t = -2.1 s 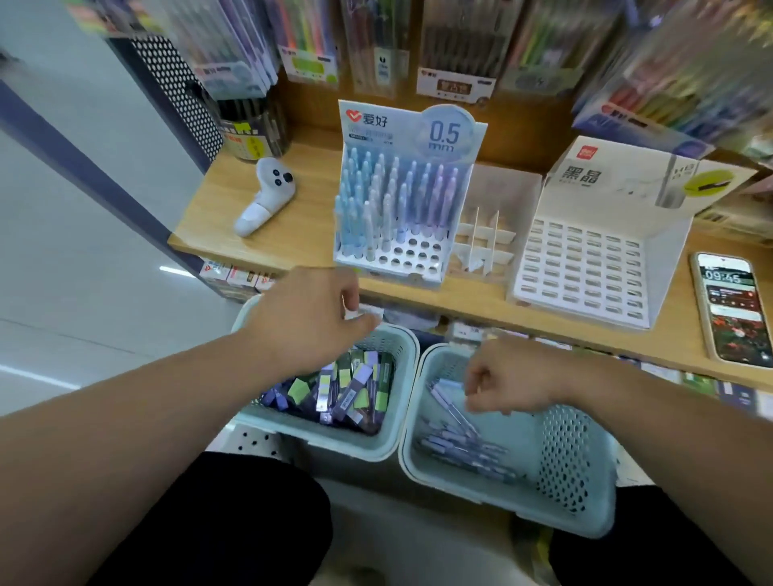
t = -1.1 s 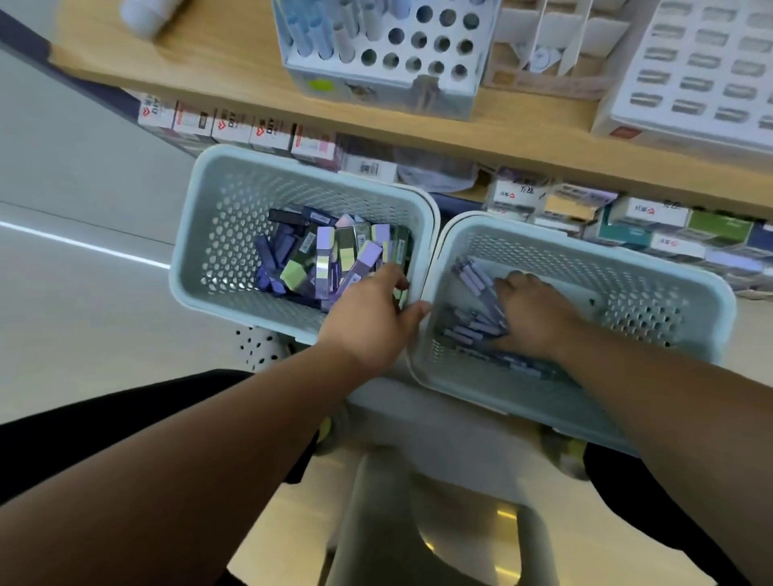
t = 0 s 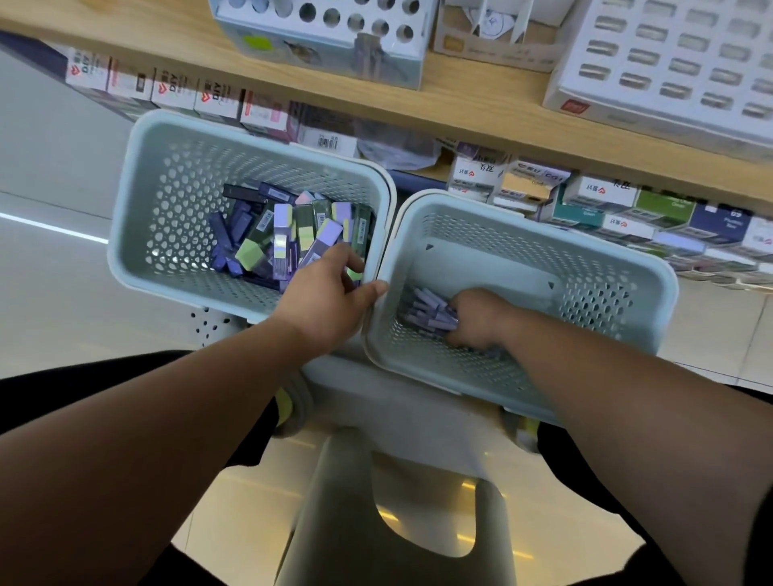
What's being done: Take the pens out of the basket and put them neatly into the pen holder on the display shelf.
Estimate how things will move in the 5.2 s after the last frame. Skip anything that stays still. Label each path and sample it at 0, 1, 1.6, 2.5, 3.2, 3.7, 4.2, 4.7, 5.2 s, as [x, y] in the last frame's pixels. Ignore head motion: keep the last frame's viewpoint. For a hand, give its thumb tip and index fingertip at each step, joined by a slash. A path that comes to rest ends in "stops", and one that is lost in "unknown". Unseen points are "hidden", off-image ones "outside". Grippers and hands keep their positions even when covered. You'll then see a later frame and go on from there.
bunch of pastel pens: [442, 317] [468, 338] [476, 335] [478, 166] hidden outside hidden hidden hidden
left hand: [383, 276]/[362, 269] [384, 276]/[363, 270] [385, 278]/[361, 269] [385, 252]/[369, 274] outside outside outside outside outside
right hand: [446, 341]/[460, 332] [449, 356]/[464, 334] [464, 363]/[473, 341] [435, 250]/[441, 210] unknown

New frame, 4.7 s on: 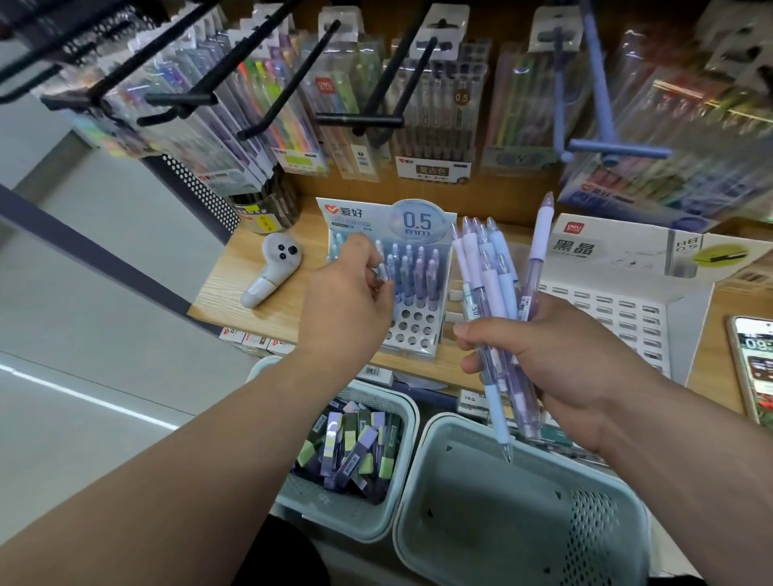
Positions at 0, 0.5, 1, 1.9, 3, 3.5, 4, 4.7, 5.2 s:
bunch of pastel pens: [499, 326] [506, 321] [509, 322] [472, 347] [505, 331] [504, 333] [493, 342] [463, 369] [472, 368]
light blue pen: [490, 384] [491, 376] [497, 376] [460, 398] [344, 298] [357, 305] hidden hidden hidden
lavender pen: [535, 263] [541, 257] [548, 256] [502, 284] [545, 275] [544, 272] [531, 278] [454, 316] [372, 256]
left hand: [386, 278]/[376, 268] [396, 274]/[384, 263] [394, 268]/[385, 259] [443, 317]/[435, 328] [346, 260]/[327, 271] [358, 281]/[337, 290] [376, 270]/[347, 275] [457, 285]/[453, 303] [344, 211]/[361, 222]
right hand: [452, 329]/[460, 313] [454, 324]/[462, 303] [460, 323]/[466, 304] [427, 349]/[427, 330] [460, 324]/[463, 309] [457, 326]/[462, 312] [448, 344]/[450, 331] [450, 390]/[457, 385] [456, 393]/[464, 380]

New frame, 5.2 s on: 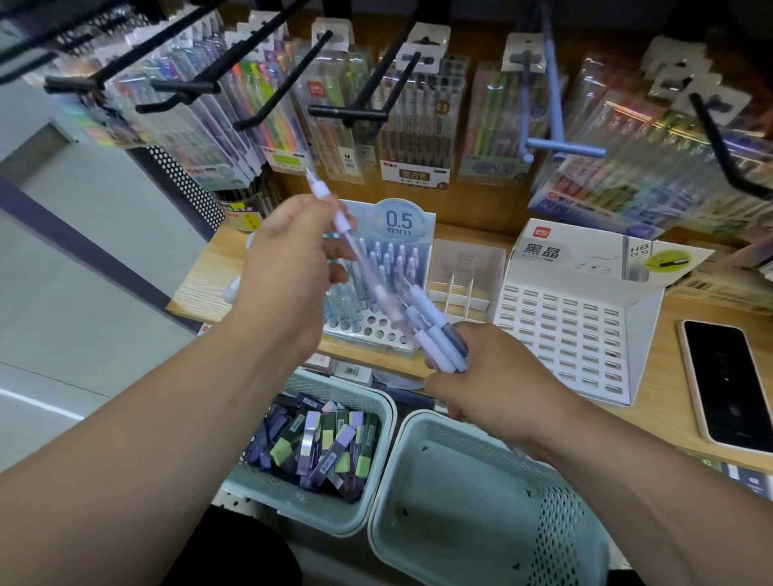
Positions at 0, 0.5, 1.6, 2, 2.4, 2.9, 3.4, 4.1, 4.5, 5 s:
bunch of pastel pens: [447, 356] [493, 314] [520, 319] [523, 319] [513, 324] [479, 337] [483, 323] [509, 328] [521, 324] [505, 334]
lavender pen: [356, 248] [420, 340] [379, 295] [394, 287] hidden hidden hidden hidden hidden hidden
lavender pen: hidden hidden hidden hidden hidden [452, 303] [406, 261] [380, 296] [405, 301] hidden
lavender pen: hidden hidden hidden hidden hidden hidden hidden hidden [506, 284] [482, 303]
left hand: [331, 205]/[347, 215] [426, 333]/[444, 359] [374, 274]/[375, 276] [383, 263]/[384, 267] [394, 270]/[387, 254] [448, 273]/[446, 299] [432, 296]/[438, 312] [370, 283]/[383, 287] [394, 297]/[408, 300] [445, 251]/[451, 270]
right hand: [432, 379]/[439, 369] [444, 308]/[456, 301] [473, 309]/[487, 299] [475, 307]/[491, 299] [463, 317]/[474, 307] [433, 339]/[435, 326] [433, 315]/[439, 309] [460, 311]/[464, 304] [474, 309]/[474, 301] [458, 323]/[462, 320]

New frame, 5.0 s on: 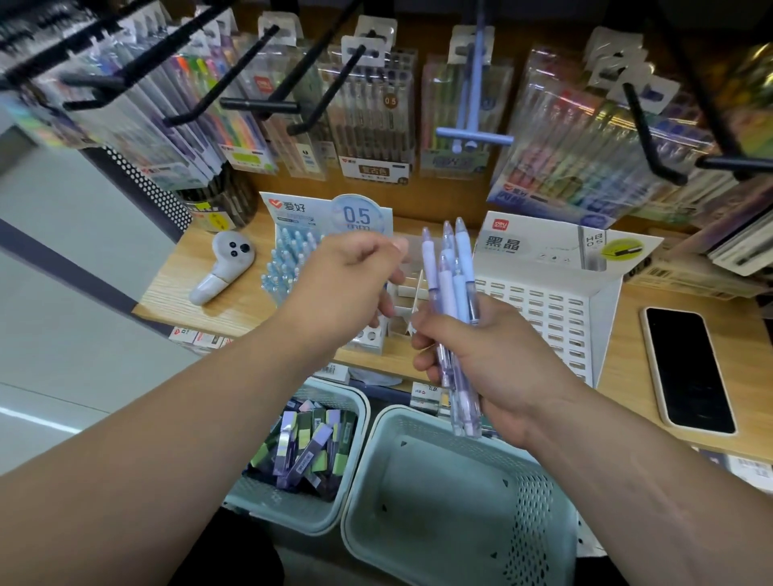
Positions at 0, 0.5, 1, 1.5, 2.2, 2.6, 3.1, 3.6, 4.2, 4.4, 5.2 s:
bunch of pastel pens: [457, 326] [432, 319] [445, 314] [462, 315] [476, 313] [459, 307] [460, 294] [472, 295] [460, 314] [461, 313] [446, 321]
lavender pen: [434, 296] [358, 270] [340, 278] [335, 321] [345, 302] hidden hidden hidden hidden hidden hidden
pale blue pen: hidden hidden hidden hidden hidden hidden [424, 309] [414, 289] [311, 286] [308, 299] hidden
left hand: [397, 245]/[405, 264] [352, 259]/[369, 265] [332, 289]/[338, 312] [324, 303]/[320, 306] [348, 289]/[343, 287] [386, 260]/[369, 270] [418, 336]/[418, 346] [379, 317]/[383, 317] [277, 269]/[279, 270] [297, 281]/[300, 287] [331, 281]/[306, 271]
right hand: [410, 317]/[416, 314] [379, 308]/[390, 303] [392, 293]/[402, 291] [409, 294]/[419, 289] [423, 293]/[433, 284] [411, 288]/[417, 283] [416, 269]/[424, 265] [425, 266]/[433, 267] [415, 292]/[425, 298] [416, 298]/[423, 299] [398, 298]/[407, 304]

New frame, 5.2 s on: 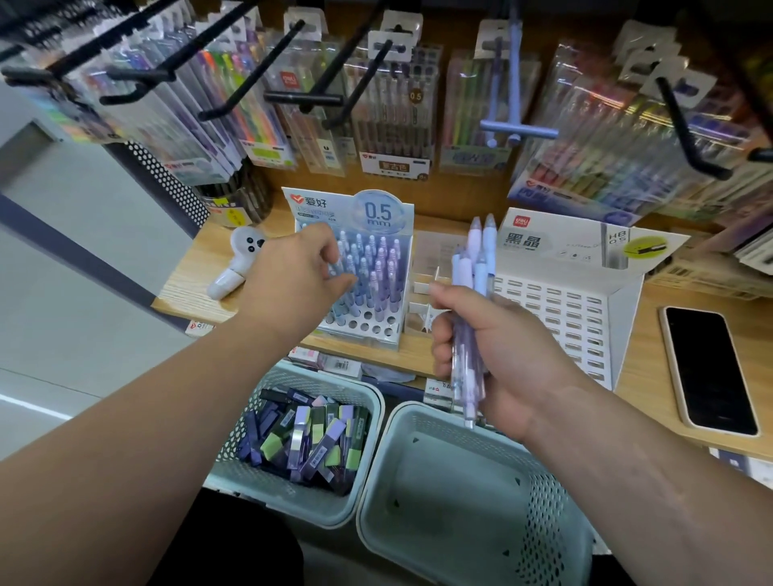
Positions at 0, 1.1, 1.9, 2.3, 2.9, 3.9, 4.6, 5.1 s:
bunch of pastel pens: [471, 317] [455, 306] [475, 301] [480, 307] [488, 301] [469, 288] [488, 306] [511, 306]
pale blue pen: hidden [366, 270] [342, 293] [337, 292] [355, 293] hidden hidden hidden
lavender pen: hidden [437, 301] [461, 321] [464, 330] [473, 323] [436, 307] [346, 292] [377, 298]
left hand: [351, 277]/[327, 267] [391, 275]/[385, 294] [305, 268]/[325, 282] [330, 280]/[336, 277] [341, 276]/[350, 273] [428, 387]/[416, 363] [320, 283]/[329, 283] [371, 290]/[375, 295]
right hand: [423, 293]/[431, 300] [399, 293]/[403, 298] [426, 273]/[432, 275] [428, 278]/[435, 287] [439, 274]/[444, 282] [428, 251]/[419, 262] [462, 262]/[439, 286] [484, 257]/[461, 282]

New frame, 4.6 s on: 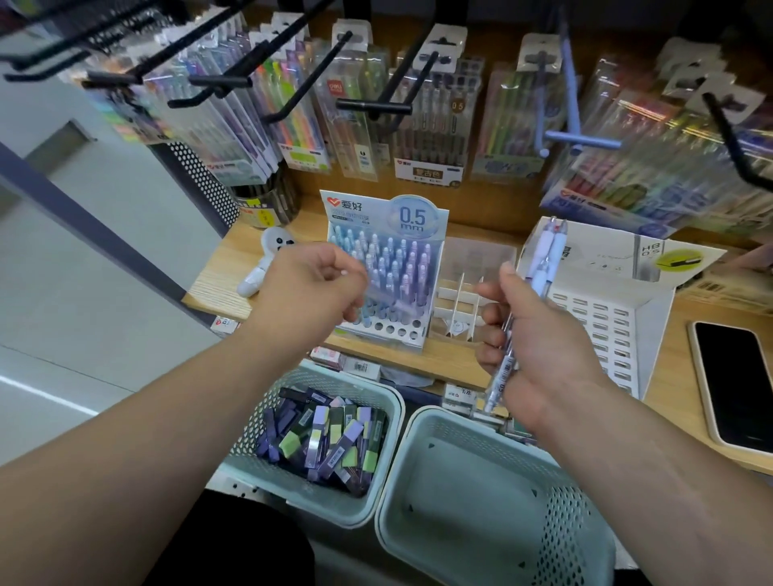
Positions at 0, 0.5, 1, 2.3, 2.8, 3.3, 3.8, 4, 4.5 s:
bunch of pastel pens: [523, 312] [548, 313] [546, 316] [509, 266] [477, 298] [485, 299] [486, 302] [475, 304] [442, 296]
lavender pen: [380, 294] [408, 301] hidden hidden hidden hidden hidden hidden hidden
pale blue pen: hidden hidden hidden [406, 286] [358, 283] [368, 294] hidden hidden hidden
lavender pen: hidden hidden hidden [509, 241] [467, 280] [480, 293] [480, 296] [468, 298] [414, 278]
left hand: [356, 283]/[365, 284] [403, 292]/[407, 298] [412, 288]/[411, 276] [361, 271]/[376, 280] [341, 262]/[337, 260] [368, 284]/[367, 279] [377, 289]/[360, 270] [378, 235]/[361, 257] [410, 264]/[411, 276]
right hand: [498, 268]/[475, 290] [522, 264]/[497, 288] [516, 268]/[492, 292] [458, 256]/[460, 273] [461, 278]/[441, 300] [476, 297]/[461, 304] [479, 290]/[460, 304] [460, 292]/[440, 299] [426, 304]/[414, 305]

